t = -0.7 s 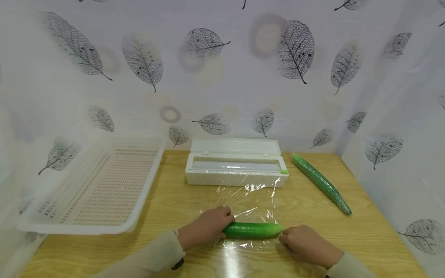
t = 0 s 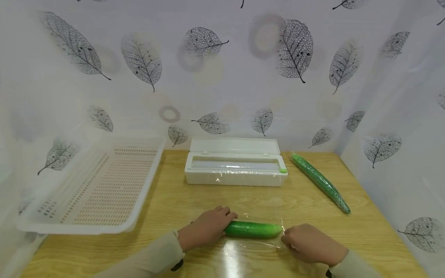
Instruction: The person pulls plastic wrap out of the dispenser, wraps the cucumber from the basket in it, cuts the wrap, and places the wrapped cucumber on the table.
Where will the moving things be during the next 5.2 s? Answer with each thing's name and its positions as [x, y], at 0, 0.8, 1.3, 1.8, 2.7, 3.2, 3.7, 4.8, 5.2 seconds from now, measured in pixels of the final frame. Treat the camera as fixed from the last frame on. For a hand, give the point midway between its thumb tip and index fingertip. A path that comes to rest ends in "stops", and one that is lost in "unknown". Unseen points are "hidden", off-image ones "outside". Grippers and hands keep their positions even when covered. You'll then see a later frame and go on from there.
green cucumber: [236, 229] [236, 225] [236, 223] stops
clear plastic wrap sheet: [237, 212] [236, 207] [236, 205] stops
left hand: [231, 227] [234, 233] [232, 221] [231, 219] [230, 223] [225, 218] [213, 219] [203, 214] [205, 215]
right hand: [291, 250] [286, 223] [285, 217] [282, 217] [286, 213] [258, 224] stops

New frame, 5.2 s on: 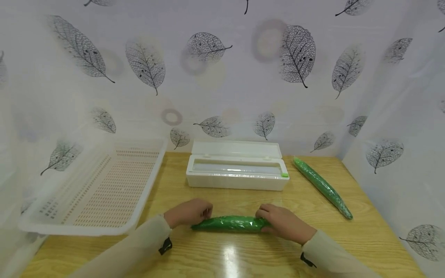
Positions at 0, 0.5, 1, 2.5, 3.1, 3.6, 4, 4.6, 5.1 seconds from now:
green cucumber: [236, 223] [237, 221] [237, 220] [236, 216] [236, 217] [236, 215] [236, 213] [236, 212] [236, 208]
clear plastic wrap sheet: [237, 206] [237, 205] [238, 204] [238, 201] [238, 201] [237, 200] [237, 199] stops
left hand: [207, 218] [231, 221] [233, 221] [234, 213] [234, 214] [234, 212] [234, 211] [231, 209] [228, 208]
right hand: [259, 227] [259, 223] [259, 221] [272, 221] [280, 220] [276, 214] [260, 217] [267, 216] [267, 211]

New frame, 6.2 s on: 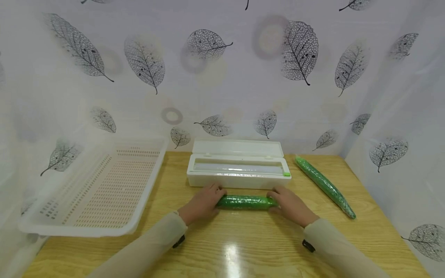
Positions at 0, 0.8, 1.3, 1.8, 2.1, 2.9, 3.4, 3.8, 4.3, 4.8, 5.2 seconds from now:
green cucumber: [237, 202] [237, 197] [236, 193] stops
left hand: [224, 202] [223, 196] [223, 193] [223, 190] [223, 193] [224, 193] [230, 191] [261, 179] [283, 174] stops
right hand: [268, 205] [265, 198] [265, 194] [265, 195] [266, 194] [270, 194] [284, 180] [277, 175] stops

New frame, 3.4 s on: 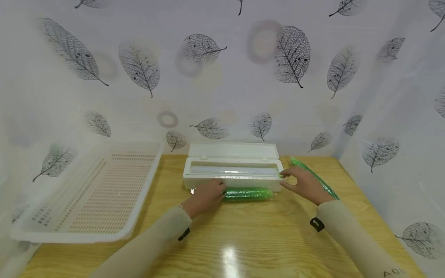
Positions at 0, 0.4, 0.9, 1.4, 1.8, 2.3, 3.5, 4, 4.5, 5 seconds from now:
small green slide cutter: [282, 175] [282, 175] [282, 175] [282, 176] [280, 175] [279, 175] [238, 174] [234, 174] [219, 174] [203, 174]
left hand: [226, 193] [257, 180] [279, 176] [280, 177] [278, 176] [278, 174] [238, 172] [237, 177] [195, 176] [191, 174]

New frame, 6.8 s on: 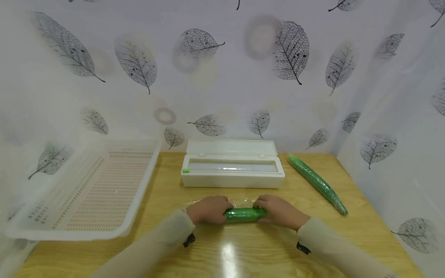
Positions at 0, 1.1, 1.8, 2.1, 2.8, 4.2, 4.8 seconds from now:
green cucumber: [233, 215] [233, 209] [232, 208] [232, 207] [231, 201] stops
clear plastic wrap sheet: [235, 210] [233, 208] [233, 208] [233, 207] [232, 201] stops
left hand: [228, 216] [228, 210] [226, 210] [228, 205] [225, 201] stops
right hand: [256, 216] [254, 210] [256, 210] [256, 206] [270, 201] [267, 196] [266, 205]

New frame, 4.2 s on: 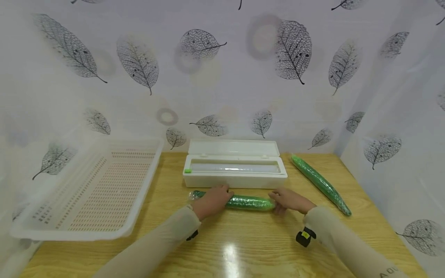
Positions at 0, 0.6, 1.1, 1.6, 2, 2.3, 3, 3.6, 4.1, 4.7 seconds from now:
left hand: [228, 199] [228, 199] [228, 199] [228, 200] [204, 198] [197, 199] [203, 209] stops
right hand: [269, 197] [269, 206] [273, 202] [264, 205] [265, 205] [264, 204] [266, 205] [265, 202] [262, 200] [260, 203]

